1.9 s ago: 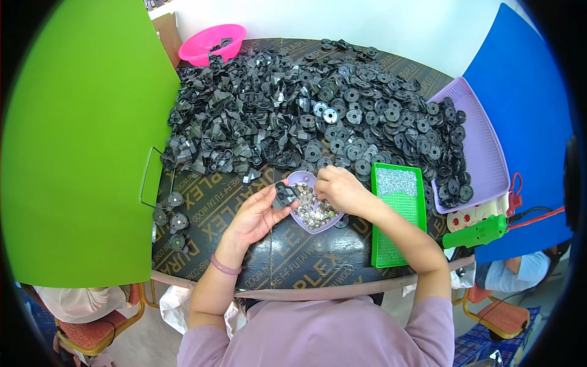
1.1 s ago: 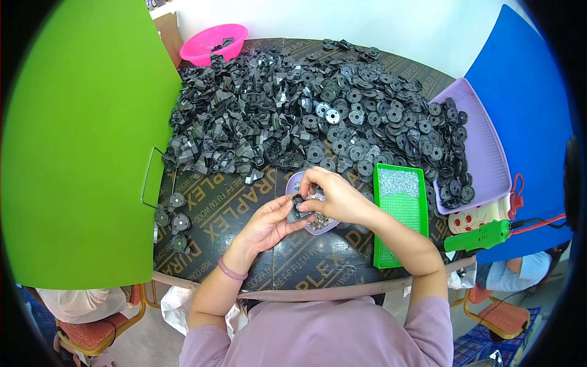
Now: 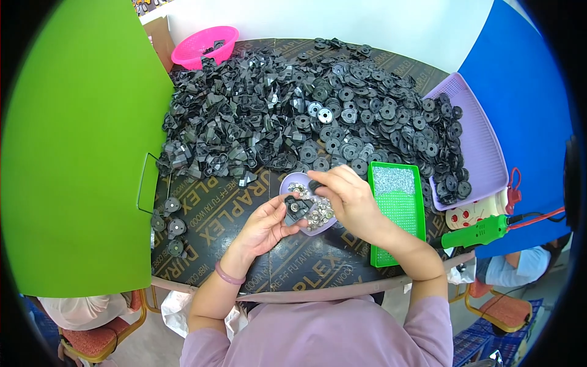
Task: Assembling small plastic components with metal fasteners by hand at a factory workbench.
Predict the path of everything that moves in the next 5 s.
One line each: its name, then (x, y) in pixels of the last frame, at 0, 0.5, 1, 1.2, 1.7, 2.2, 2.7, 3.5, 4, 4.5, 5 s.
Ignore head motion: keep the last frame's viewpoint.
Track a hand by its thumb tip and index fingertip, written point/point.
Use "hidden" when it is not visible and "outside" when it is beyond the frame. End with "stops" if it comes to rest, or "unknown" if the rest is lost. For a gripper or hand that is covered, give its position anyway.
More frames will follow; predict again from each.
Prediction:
black plastic housing: (296, 209) (297, 203) (300, 212) (300, 211) (295, 223) hidden hidden hidden hidden hidden hidden
black plastic disc: (317, 187) (299, 199) (303, 209) (302, 207) (296, 218) (194, 219) (189, 218) stops
black plastic housing: hidden hidden hidden hidden hidden hidden hidden (282, 186) (288, 193) (276, 190) (300, 206)
left hand: (281, 203)/(297, 194) (288, 215)/(290, 195) (289, 217)/(294, 197) (290, 216)/(295, 196) (292, 212)/(290, 195) (191, 215)/(190, 203) (274, 173)/(276, 155) (284, 190)/(277, 184) (280, 194)/(286, 181) (267, 185)/(282, 176) (290, 201)/(306, 193)
right hand: (321, 190)/(314, 173) (303, 224)/(292, 208) (304, 227)/(298, 199) (304, 224)/(298, 202) (302, 239)/(297, 188) (339, 165)/(335, 149) (334, 167)/(334, 156) (327, 189)/(325, 183) (322, 190)/(316, 184) (318, 209)/(316, 206) (305, 205)/(308, 200)

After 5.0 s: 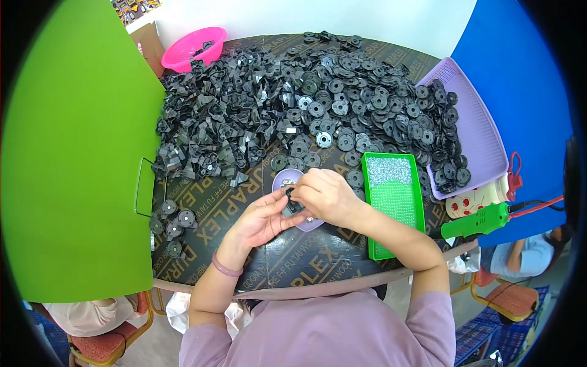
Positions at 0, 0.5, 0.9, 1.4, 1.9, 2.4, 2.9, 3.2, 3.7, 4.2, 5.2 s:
black plastic housing: (293, 202) (295, 205) (294, 203) (285, 198) (283, 196) (297, 205) (292, 216) (291, 217) hidden hidden hidden
small metal nut: hidden (297, 204) (293, 200) (284, 195) (282, 193) (295, 204) hidden hidden hidden hidden hidden
black plastic disc: hidden hidden hidden hidden hidden (321, 188) (298, 210) (290, 214) (186, 196) (184, 196) (178, 196)
left hand: (283, 197)/(300, 188) (283, 199)/(303, 191) (277, 195)/(296, 187) (267, 194)/(286, 183) (267, 191)/(283, 179) (277, 198)/(299, 190) (281, 202)/(302, 196) (285, 203)/(300, 193) (188, 193)/(180, 184) (202, 176)/(194, 162) (265, 183)/(277, 165)
right hand: (299, 200)/(301, 195) (306, 209)/(305, 205) (328, 189)/(322, 167) (350, 155)/(347, 143) (354, 190)/(350, 171) (331, 211)/(312, 164) (309, 229)/(280, 192) (307, 235)/(280, 198) (329, 200)/(325, 166) (345, 179)/(341, 156) (310, 192)/(309, 188)

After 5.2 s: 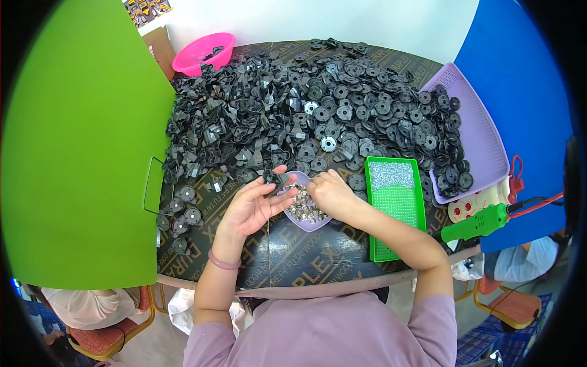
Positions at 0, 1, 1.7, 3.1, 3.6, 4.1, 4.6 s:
black plastic housing: (271, 178) (299, 202) (291, 195) (301, 205) (292, 214) (297, 214) (297, 213)
small metal nut: hidden hidden (290, 192) (300, 204) hidden hidden hidden
black plastic disc: hidden hidden hidden (312, 196) (300, 211) (303, 209) (304, 207)
left hand: (270, 184)/(282, 167) (286, 196)/(306, 194) (271, 187)/(292, 181) (282, 194)/(304, 194) (292, 200)/(308, 198) stops
right hand: (314, 195)/(314, 191) (308, 209)/(305, 201) (341, 154)/(343, 147) (324, 211)/(307, 178) (318, 223)/(307, 215) (311, 224)/(296, 201) (314, 223)/(297, 191)

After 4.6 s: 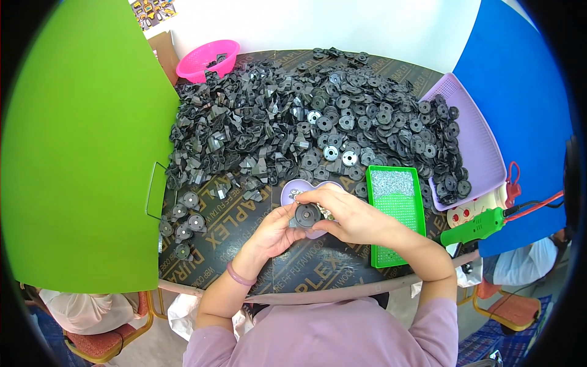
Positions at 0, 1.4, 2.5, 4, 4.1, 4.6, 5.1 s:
black plastic disc: (307, 215) (219, 256) hidden (199, 238) stops
black plastic housing: hidden hidden hidden (280, 187) (279, 189) (296, 205) (296, 207)
left hand: (293, 204)/(309, 202) (221, 258)/(218, 249) (230, 190)/(223, 166) (262, 182)/(282, 176) (261, 183)/(281, 177) (283, 202)/(298, 191) (284, 201)/(298, 192)
right hand: (317, 230)/(301, 198) (349, 216)/(342, 190) (323, 208)/(317, 203) (316, 210)/(313, 208) (315, 209)/(313, 208) (308, 198)/(308, 191) (318, 200)/(312, 190)

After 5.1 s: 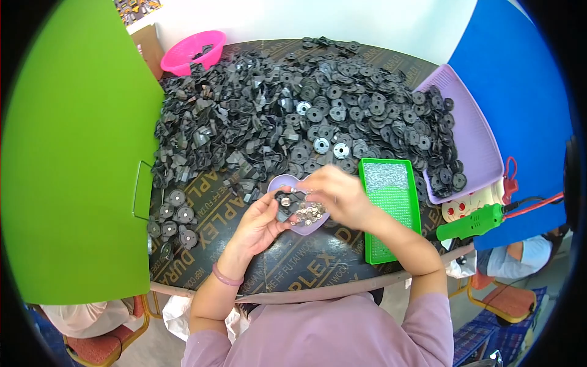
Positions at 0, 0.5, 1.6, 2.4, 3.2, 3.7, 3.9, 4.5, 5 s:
black plastic housing: (287, 204) (284, 202) (297, 206) (297, 209) (261, 219) hidden hidden hidden hidden
black plastic disc: hidden hidden (329, 172) (300, 206) (258, 214) (198, 201) stops
black plastic housing: hidden hidden hidden hidden hidden hidden hidden (265, 194) (288, 198)
left hand: (274, 198)/(288, 187) (271, 198)/(282, 185) (284, 206)/(293, 193) (287, 213)/(292, 194) (256, 210)/(259, 190) (198, 197)/(199, 184) (217, 193)/(220, 170) (261, 190)/(266, 180) (278, 201)/(289, 185)
right hand: (310, 196)/(304, 186) (347, 177)/(345, 162) (331, 184)/(328, 168) (311, 222)/(303, 201) (321, 220)/(316, 181) (319, 212)/(313, 192) (327, 195)/(320, 178) (316, 189)/(311, 184) (314, 186)/(314, 182)

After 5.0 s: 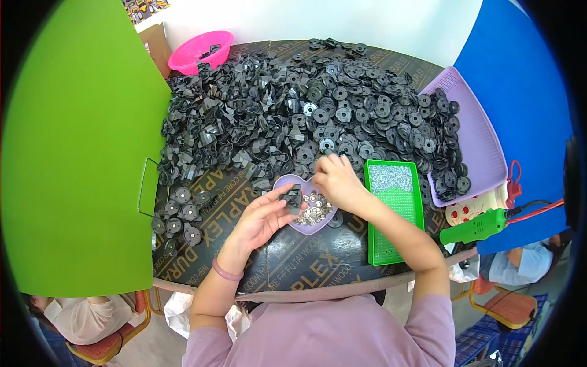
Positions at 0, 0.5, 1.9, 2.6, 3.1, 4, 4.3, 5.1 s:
black plastic housing: (292, 197) (298, 206) (294, 200) (298, 208) (301, 212) (232, 259) (189, 276) (185, 274)
black plastic disc: hidden hidden hidden (318, 193) (302, 206) (233, 255) (190, 273) (186, 270)
left hand: (282, 200)/(293, 185) (296, 208)/(298, 187) (287, 201)/(291, 187) (289, 210)/(295, 192) (292, 216)/(294, 194) (226, 258)/(228, 247) (186, 272)/(178, 266) (261, 200)/(266, 183)
right hand: (318, 186)/(318, 183) (302, 197)/(304, 193) (342, 155)/(343, 147) (326, 186)/(329, 179) (305, 196)/(311, 194) (328, 202)/(328, 184) (324, 202)/(323, 189) (321, 193)/(317, 189)

